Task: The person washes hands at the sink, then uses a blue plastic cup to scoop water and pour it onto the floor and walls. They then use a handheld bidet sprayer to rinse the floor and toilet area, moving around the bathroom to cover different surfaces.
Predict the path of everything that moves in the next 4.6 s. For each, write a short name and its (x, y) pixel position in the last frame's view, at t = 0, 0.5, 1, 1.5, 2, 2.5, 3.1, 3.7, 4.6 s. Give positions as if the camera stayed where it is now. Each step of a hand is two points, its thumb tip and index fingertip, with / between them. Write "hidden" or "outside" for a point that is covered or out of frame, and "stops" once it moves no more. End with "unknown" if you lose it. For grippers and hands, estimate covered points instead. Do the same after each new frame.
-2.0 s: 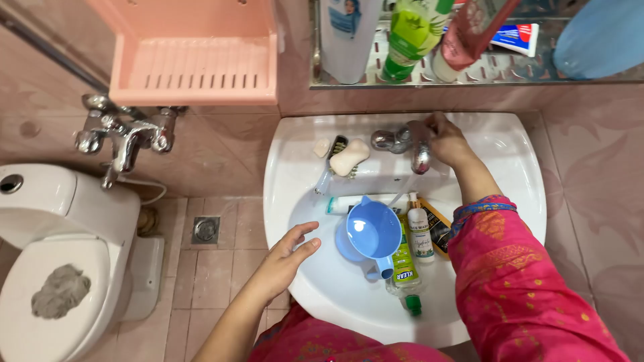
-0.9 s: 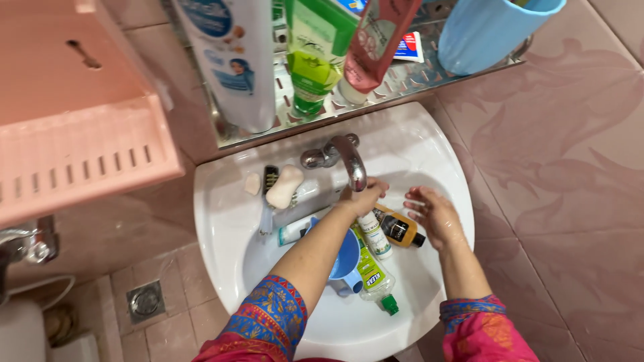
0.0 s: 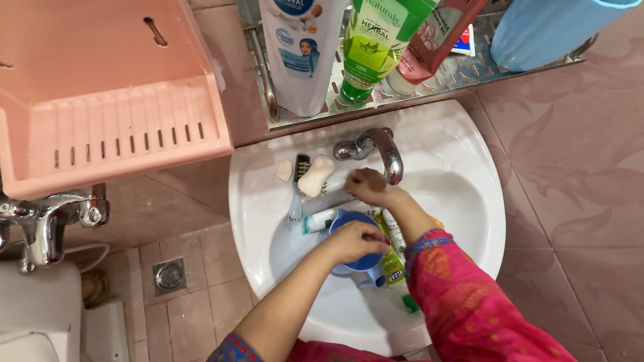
orange conditioner bottle with black cap: (436, 222) (436, 222) (436, 222) (436, 222) (436, 222) (436, 222) (436, 222) (436, 222) (428, 211)
left hand: (387, 251)/(382, 246) (396, 195)/(393, 192) (392, 183)/(391, 184) (359, 200)/(360, 199) (350, 198)/(352, 200) (391, 174)/(393, 178) (359, 207)/(357, 209) (310, 199)/(302, 193) (320, 194)/(312, 155)
right hand: (345, 187)/(350, 193) (425, 191)/(415, 195) (371, 198)/(366, 203) (353, 192)/(357, 195) (382, 187)/(371, 193) (416, 197)/(405, 195) (358, 184)/(356, 194) (362, 184)/(353, 194) (424, 206)/(422, 206)

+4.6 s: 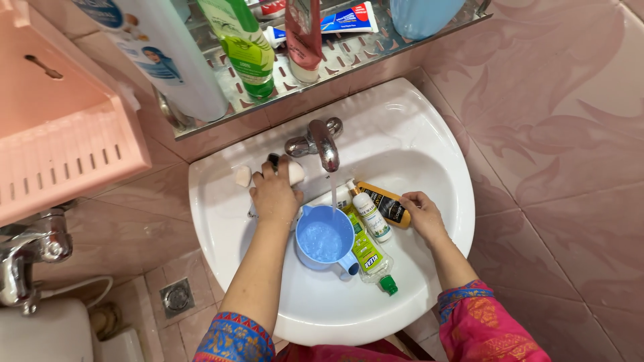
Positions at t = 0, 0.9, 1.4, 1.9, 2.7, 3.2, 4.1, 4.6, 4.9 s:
white soap bar with green soap pad: (292, 174) (124, 79) (165, 97) stops
orange conditioner bottle with black cap: (385, 204) (392, 216) stops
left hand: (295, 195)/(284, 157) (162, 92)/(75, 50) (230, 112)/(176, 73) (344, 201)/(337, 195) (354, 189)/(355, 189) (375, 193)/(377, 195) (310, 219)/(313, 219) (387, 195)/(379, 195) (396, 190)/(401, 194)
right hand: (403, 199)/(403, 199) (387, 175)/(387, 172) (370, 177)/(368, 174) (366, 178)/(361, 189) (394, 181)/(383, 185) (419, 208)/(409, 209) (354, 171)/(353, 179) (431, 226)/(429, 228) (426, 245)/(426, 243)

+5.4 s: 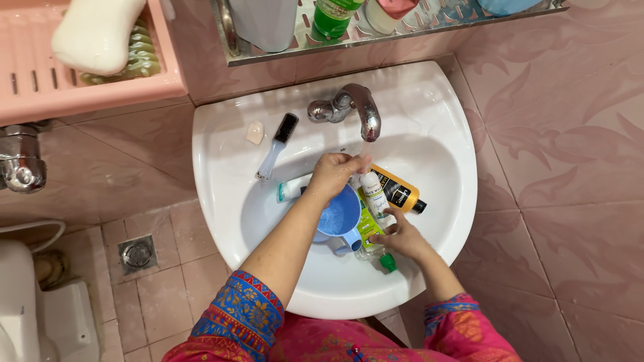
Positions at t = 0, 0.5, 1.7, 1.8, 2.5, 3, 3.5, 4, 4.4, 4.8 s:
blue plastic cup: (340, 214) (328, 203) (330, 177) (339, 181) (333, 174) stops
white bottle with teal cap: (297, 188) (297, 188) (345, 134) (337, 144) (314, 162) (244, 181) (79, 216) hidden hidden hidden
orange conditioner bottle with black cap: (396, 190) (396, 190) (396, 190) (396, 190) (396, 190) (396, 190) (402, 168) (480, 209) hidden hidden
left hand: (368, 160)/(364, 172) (336, 232)/(334, 220) (337, 202)/(325, 182) (342, 189)/(321, 160) (334, 175)/(311, 158) (286, 188)/(261, 161) (207, 215)/(177, 176) outside outside outside
right hand: (374, 240)/(388, 212) (344, 166)/(348, 166) (355, 156)/(344, 134) (348, 164)/(333, 139) (384, 202)/(362, 187) (389, 209)/(377, 181) (407, 183)/(424, 166) (493, 193)/(523, 196) outside outside

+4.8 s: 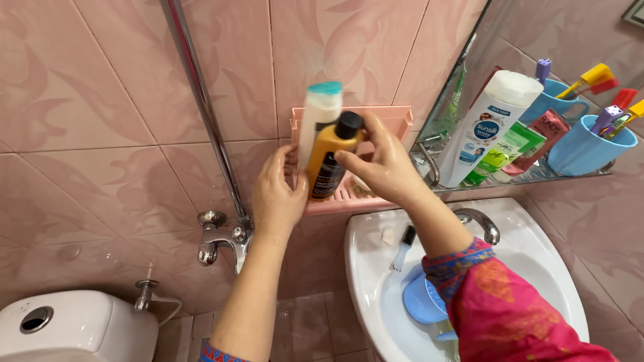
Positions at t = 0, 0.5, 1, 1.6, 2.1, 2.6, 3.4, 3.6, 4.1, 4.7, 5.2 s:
white bottle with teal cap: (318, 119) (312, 65) stops
orange conditioner bottle with black cap: (333, 157) (319, 133) stops
white pump bottle: (489, 290) (489, 290) (489, 290) (470, 288) (472, 232) (356, 115) (349, 127) stops
foot file with light blue handle: (404, 247) (404, 247) (404, 247) (404, 247) (404, 247) (404, 247) (404, 247) (404, 247) (388, 220) (426, 249) (421, 255)
left hand: (303, 169)/(292, 144) (366, 223)/(360, 214) (388, 270)/(382, 260) (391, 271)/(384, 263) (362, 258)/(356, 249) (333, 221)/(326, 207) (347, 234)/(339, 216) (357, 251)/(350, 235) (355, 253)/(349, 241) (374, 254)/(367, 241) (359, 261)/(352, 249)
right hand: (338, 154)/(345, 120) (427, 245)/(424, 236) (456, 268)/(448, 270) (458, 303)/(453, 302) (447, 268)/(441, 233) (340, 144)/(357, 111) (416, 242)/(419, 228) (438, 258)/(431, 256) (380, 255)/(367, 237) (454, 253)/(450, 253) (447, 255)/(442, 254)

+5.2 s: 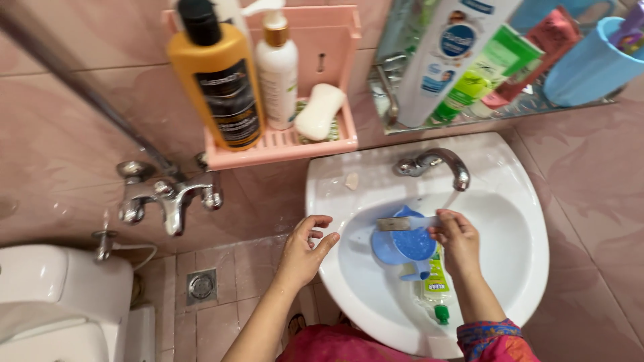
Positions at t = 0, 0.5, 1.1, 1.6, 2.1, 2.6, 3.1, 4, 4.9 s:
yellow-green Klear bottle with green cap: (435, 282) (435, 282) (435, 282) (435, 282) (435, 282) (435, 282) (435, 282) (400, 296) (319, 203)
foot file with light blue handle: (408, 223) (202, 229) (163, 257) (151, 195) (118, 223) stops
left hand: (336, 237)/(329, 222) (199, 243)/(205, 230) (175, 246)/(160, 236) (137, 273)/(137, 262) (55, 299)/(67, 282) (174, 249)/(183, 239) (260, 239)/(269, 234) (270, 235)/(278, 230) (247, 237)/(257, 231)
right hand: (444, 212)/(438, 211) (268, 197)/(262, 195) (237, 234)/(231, 227) (219, 173)/(211, 165) (227, 197)/(222, 173) (411, 217)/(406, 213) (430, 215)/(424, 217) (405, 306)/(387, 280) (321, 202)/(333, 180)

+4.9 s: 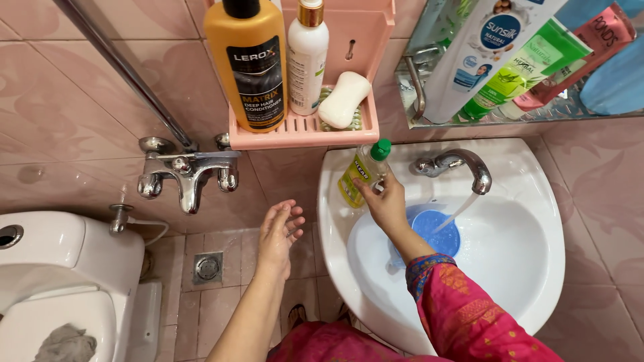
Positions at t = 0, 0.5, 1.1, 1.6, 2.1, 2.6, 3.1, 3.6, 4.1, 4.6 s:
blue plastic cup: (435, 235) (435, 235) (435, 235) (436, 242) (447, 287) (395, 311) outside (169, 316) outside (213, 313)
yellow-green Klear bottle with green cap: (362, 175) (369, 187) stops
left hand: (285, 207)/(293, 204) (273, 211)/(282, 209) (268, 214)/(277, 212) (255, 215)/(264, 212) (222, 252)/(232, 246) (140, 338)/(156, 321) outside outside outside outside
right hand: (356, 182)/(368, 163) (447, 193)/(440, 199) (455, 199)/(445, 205) (420, 259)/(420, 257) (478, 292)/(468, 291) (456, 289)/(447, 290) (237, 279)/(234, 286) (287, 248)/(285, 248) (355, 359)/(350, 354) (305, 270)/(300, 271)

